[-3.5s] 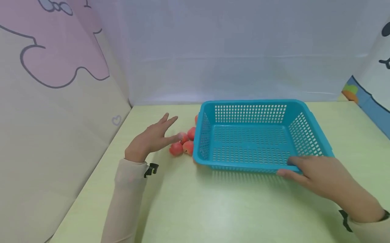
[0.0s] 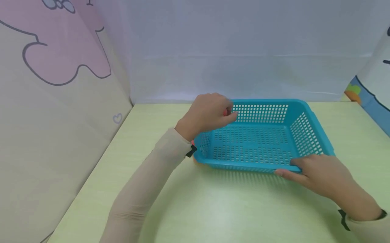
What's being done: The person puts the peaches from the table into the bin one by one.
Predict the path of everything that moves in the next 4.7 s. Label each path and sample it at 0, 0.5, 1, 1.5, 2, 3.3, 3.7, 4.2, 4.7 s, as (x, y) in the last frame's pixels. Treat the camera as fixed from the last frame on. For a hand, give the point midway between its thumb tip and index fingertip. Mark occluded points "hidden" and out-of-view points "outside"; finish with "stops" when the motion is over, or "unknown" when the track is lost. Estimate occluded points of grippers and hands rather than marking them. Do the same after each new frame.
small red peach: (225, 112) (249, 111) (269, 109) (276, 120) (277, 127) (275, 132) stops
left hand: (226, 115) (253, 114) (272, 115) (279, 119) (281, 129) (277, 132) (276, 132) (276, 134) (288, 114)

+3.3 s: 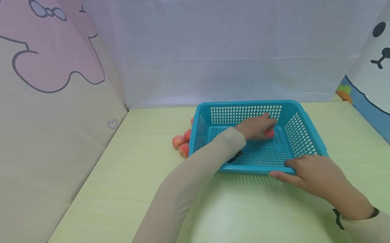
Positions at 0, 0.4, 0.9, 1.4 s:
left hand: (270, 133) (269, 133) (269, 135) (280, 116)

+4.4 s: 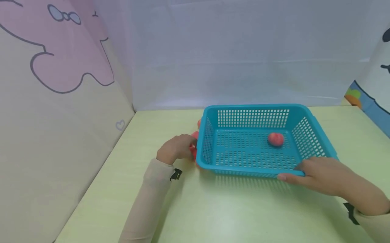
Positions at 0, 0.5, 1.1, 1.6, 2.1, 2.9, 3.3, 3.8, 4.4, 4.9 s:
small red peach: (194, 153) (194, 153) (190, 150) (186, 142) (184, 133) (187, 132) (188, 132) stops
left hand: (195, 152) (194, 156) (192, 152) (188, 145) (189, 137) (194, 136) (192, 132) (193, 132) (195, 136) (194, 130)

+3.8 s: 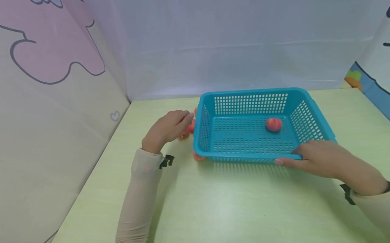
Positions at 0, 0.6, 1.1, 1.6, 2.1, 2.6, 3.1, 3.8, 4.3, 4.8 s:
small red peach: (184, 122) (185, 123) (186, 121) (188, 116) (193, 113) (226, 111) (258, 110) (262, 116) (258, 120) (256, 123)
left hand: (188, 122) (191, 126) (189, 120) (191, 116) (195, 113) (229, 109) (256, 112) (264, 118) (259, 121) (255, 123)

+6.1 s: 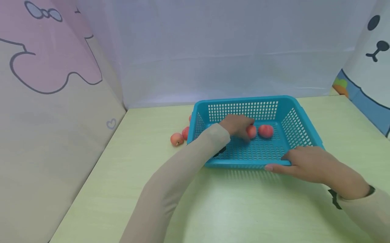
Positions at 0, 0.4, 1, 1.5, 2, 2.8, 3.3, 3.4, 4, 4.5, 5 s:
left hand: (250, 136) (254, 125) (249, 99) (177, 102) (171, 106) (179, 128) (182, 138) (181, 139) stops

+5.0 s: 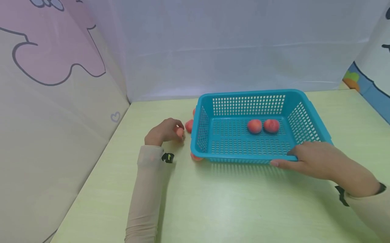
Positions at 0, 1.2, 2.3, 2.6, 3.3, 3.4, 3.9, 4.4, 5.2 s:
small red peach: (179, 132) (167, 116) (183, 112) (191, 111) (216, 100) (224, 102) (240, 107) (241, 116) (239, 127)
left hand: (183, 135) (173, 120) (192, 113) (200, 111) (221, 102) (226, 103) (243, 112) (245, 117) (241, 124)

